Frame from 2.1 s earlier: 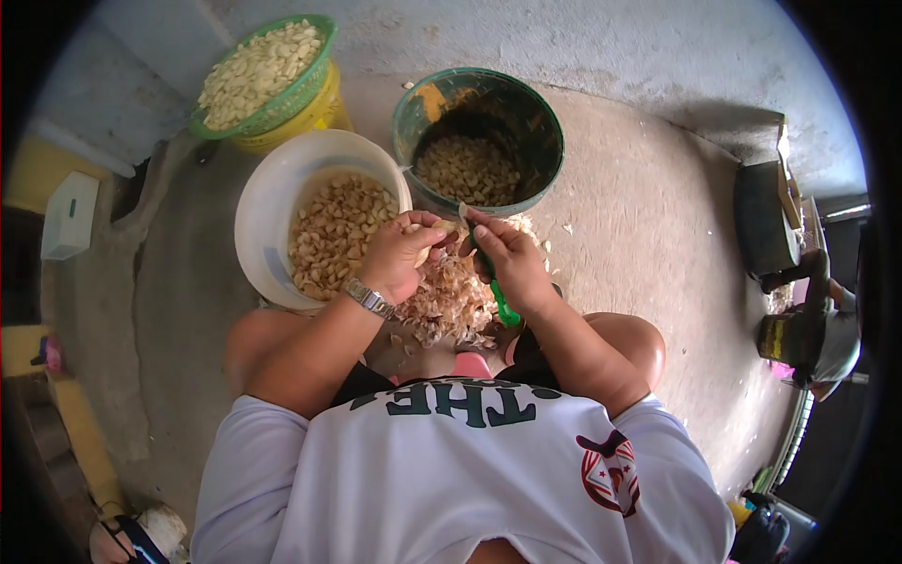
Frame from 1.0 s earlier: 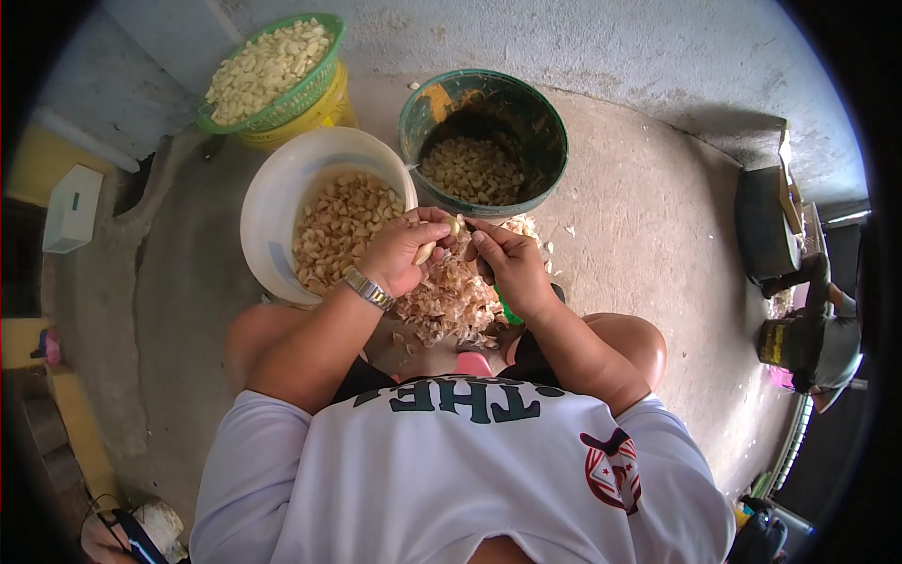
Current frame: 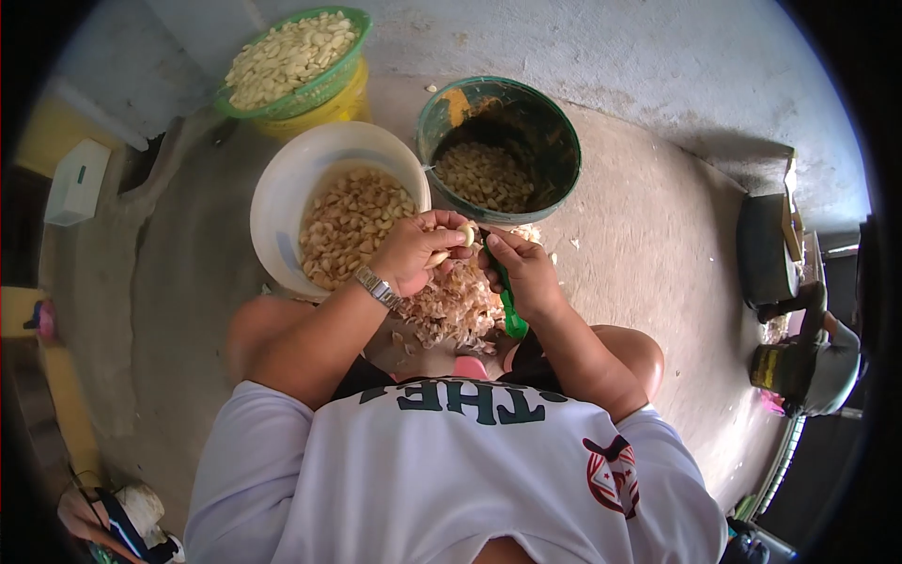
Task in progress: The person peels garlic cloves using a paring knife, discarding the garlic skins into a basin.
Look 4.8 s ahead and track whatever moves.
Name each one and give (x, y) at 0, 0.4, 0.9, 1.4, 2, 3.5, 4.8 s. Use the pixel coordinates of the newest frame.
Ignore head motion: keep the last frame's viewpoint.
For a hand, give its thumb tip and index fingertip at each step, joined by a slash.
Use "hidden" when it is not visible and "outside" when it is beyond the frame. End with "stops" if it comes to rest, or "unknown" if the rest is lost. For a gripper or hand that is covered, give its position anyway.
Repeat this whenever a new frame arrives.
green-handled paring knife: (503, 282) (499, 287) (533, 277) (530, 289) (527, 195) (469, 166) (496, 280)
garlic clove: (465, 234) (452, 235) (472, 147) hidden hidden hidden hidden
garlic clove: (438, 258) (423, 262) (452, 172) (422, 243) (406, 267) (385, 250) hidden
left hand: (460, 234)/(463, 228) (445, 236)/(454, 227) (469, 141)/(471, 148) (447, 212)/(457, 215) (430, 245)/(438, 255) (408, 224)/(414, 226) (456, 244)/(456, 232)
right hand: (492, 239)/(476, 232) (491, 241)/(476, 229) (526, 231)/(516, 218) (514, 248)/(508, 248) (518, 195)/(519, 196) (467, 173)/(465, 165) (473, 246)/(471, 245)

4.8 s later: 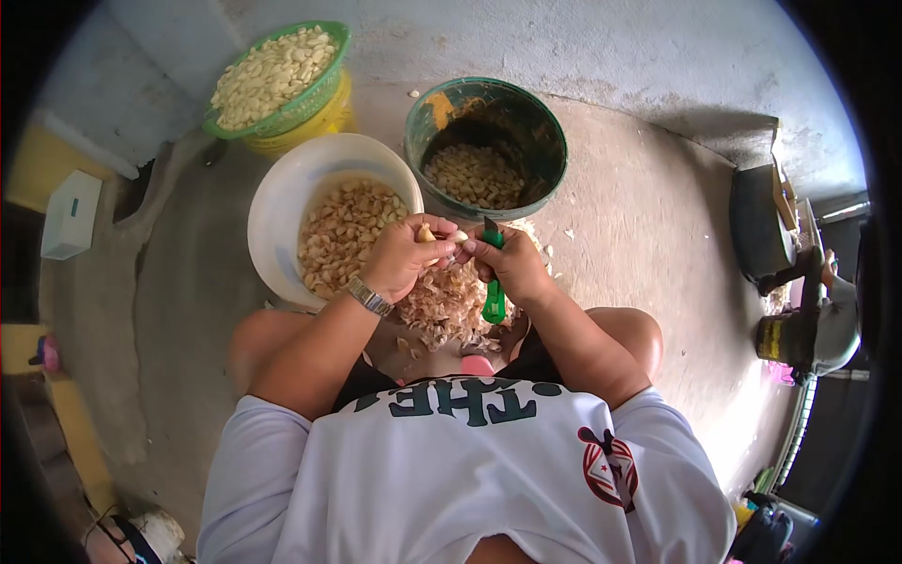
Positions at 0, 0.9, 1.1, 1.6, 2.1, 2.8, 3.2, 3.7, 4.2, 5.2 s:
garlic clove: (459, 237) (437, 228) (442, 231) (448, 231) (452, 233) (453, 230) (448, 231) (451, 233) (452, 227) (454, 246)
left hand: (452, 244)/(450, 232) (436, 235)/(438, 230) (443, 239)/(442, 235) (444, 242)/(447, 239) (448, 237)/(452, 234) (440, 233)/(445, 231) (442, 233)/(441, 226) (443, 237)/(439, 227) (446, 229)/(453, 233) (462, 253)/(459, 237)
right hand: (468, 245)/(466, 243) (459, 241)/(450, 234) (458, 247)/(451, 232) (467, 238)/(452, 235) (464, 246)/(459, 232) (479, 232)/(467, 226) (466, 241)/(459, 222) (474, 234)/(459, 229) (474, 242)/(469, 228) (467, 246)/(464, 243)

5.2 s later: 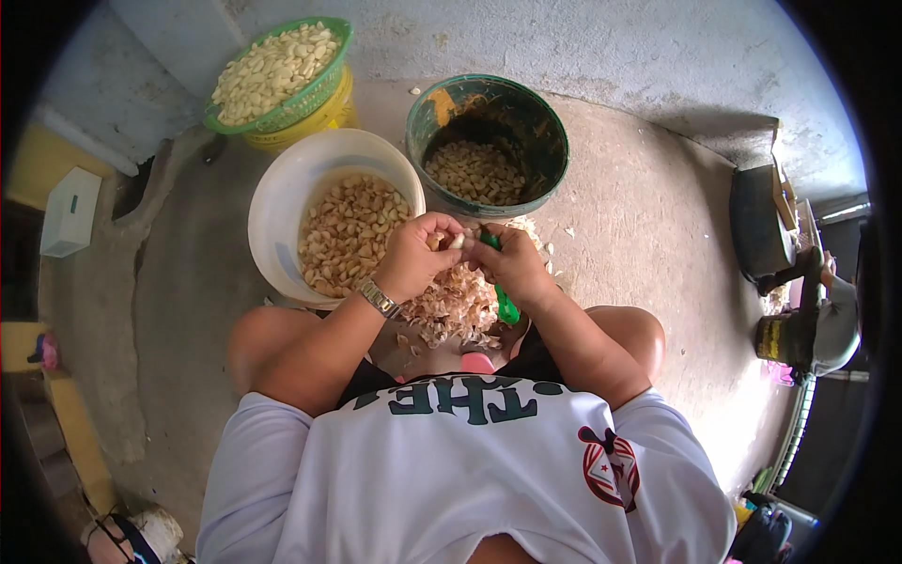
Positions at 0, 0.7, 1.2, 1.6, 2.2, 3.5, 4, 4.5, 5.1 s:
green-handled paring knife: (499, 279) (495, 256) (506, 250) (495, 302) (471, 249) (502, 287) (501, 293) (499, 285) (495, 281)
garlic clove: (457, 241) (454, 220) hidden hidden hidden hidden hidden hidden hidden
garlic clove: hidden (429, 257) (453, 203) (432, 271) (426, 264) (436, 268) hidden hidden hidden
left hand: (465, 248)/(461, 232) (444, 215)/(454, 221) (472, 176)/(478, 175) (447, 242)/(451, 238) (440, 242)/(439, 242) (450, 238)/(453, 234) (454, 239)/(452, 236) (454, 238)/(455, 232) (444, 228)/(443, 227)
right hand: (470, 241)/(467, 238) (485, 267)/(489, 260) (501, 254)/(499, 234) (476, 260)/(465, 262) (462, 253)/(456, 226) (476, 244)/(465, 231) (472, 250)/(463, 239) (480, 237)/(465, 235) (476, 236)/(463, 225)

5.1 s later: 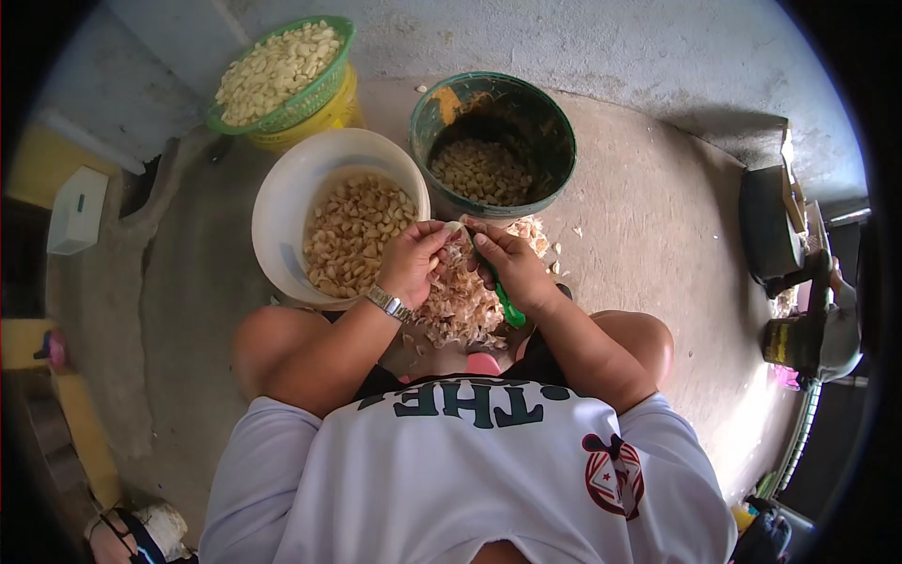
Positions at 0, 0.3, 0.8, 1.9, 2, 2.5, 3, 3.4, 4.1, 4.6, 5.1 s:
green-handled paring knife: (498, 285) (502, 288) (507, 295) (518, 299) (514, 301) (500, 300) (503, 297) (505, 294) (514, 297) (534, 304) (531, 252)
garlic clove: (454, 228) (457, 230) (459, 233) (451, 239) (450, 242) (454, 230) (461, 234) (459, 231) (475, 239) (482, 230) hidden
left hand: (446, 231)/(446, 229) (454, 238)/(451, 236) (459, 236)/(464, 238) (439, 236)/(451, 232) (442, 240)/(453, 233) (454, 239)/(447, 230) (464, 243)/(458, 235) (459, 239)/(463, 232) (469, 247)/(472, 236) (477, 230)/(483, 223) (459, 171)/(466, 158)
right hand: (479, 239)/(466, 227) (477, 239)/(466, 228) (482, 237)/(473, 241) (495, 246)/(485, 254) (489, 250)/(477, 251) (475, 249)/(464, 242) (483, 246)/(471, 241) (483, 248)/(475, 240) (497, 247)/(484, 248) (512, 246)/(497, 244) (520, 248)/(520, 251)

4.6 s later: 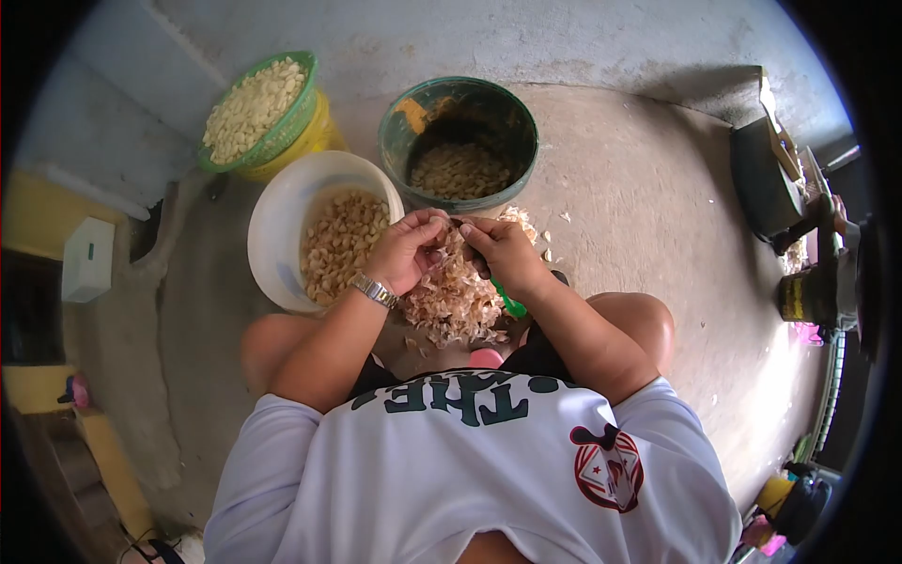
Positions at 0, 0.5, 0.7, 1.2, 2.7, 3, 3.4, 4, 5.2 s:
green-handled paring knife: (498, 282) (489, 234) (477, 239) (477, 289) (479, 281) (472, 274) (474, 280) (478, 268) (494, 254)
garlic clove: hidden hidden (418, 207) (422, 235) (421, 228) (421, 227) (423, 229) (422, 231) (433, 212)
left hand: (433, 221)/(439, 213) (415, 172)/(420, 159) (414, 210)/(426, 199) (417, 241)/(419, 231) (419, 237)/(419, 227) (419, 235)/(418, 228) (418, 234)/(422, 228) (414, 235)/(421, 223) (426, 216)/(435, 201)
right hand: (465, 229)/(453, 231) (476, 231)/(480, 235) (468, 240)/(466, 237) (439, 241)/(430, 236) (445, 232)/(438, 229) (440, 244)/(437, 227) (442, 238)/(433, 228) (448, 225)/(442, 217) (483, 202)/(469, 202)

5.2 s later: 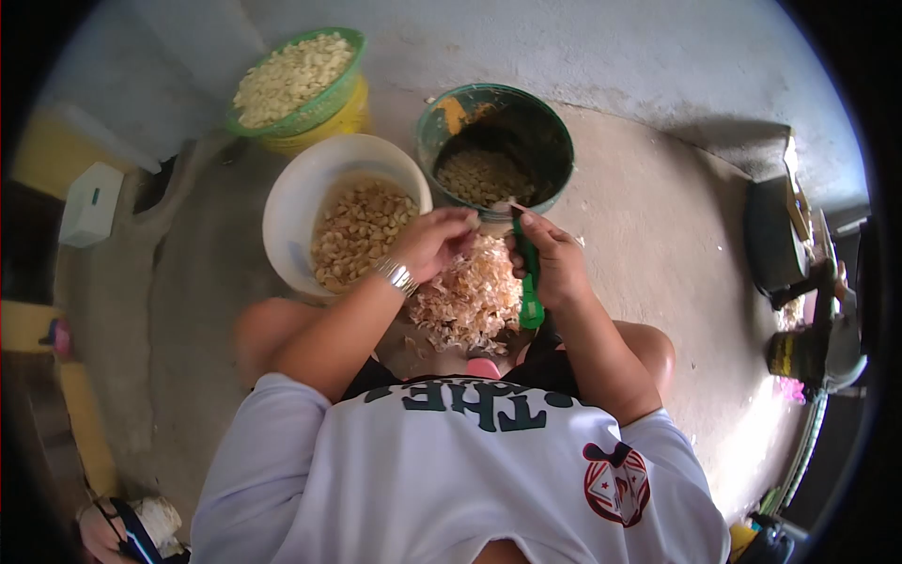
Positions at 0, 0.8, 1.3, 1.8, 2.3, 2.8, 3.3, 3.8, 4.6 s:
green-handled paring knife: (528, 271) (493, 269) (477, 268) (455, 271) (491, 283) (496, 255) (475, 259) (483, 258) (496, 289)
handful of unpeeled garlic cloves: hidden hidden hidden (360, 232) (300, 196) (431, 250) (425, 258) (435, 239) (442, 239)
left hand: (463, 220)/(473, 206) (436, 279)/(441, 272) (378, 230)/(367, 210) (364, 242)/(365, 229) (287, 172)/(306, 174) (443, 212)/(455, 223) (439, 220)/(447, 227) (448, 233)/(454, 234) (454, 227)/(456, 234)
right hand: (528, 217)/(511, 214) (488, 280)/(489, 270) (469, 275)/(474, 269) (445, 278)/(452, 267) (449, 256)/(462, 243) (465, 233)/(465, 220) (453, 227)/(455, 228) (458, 224)/(461, 227) (468, 241)/(464, 228)

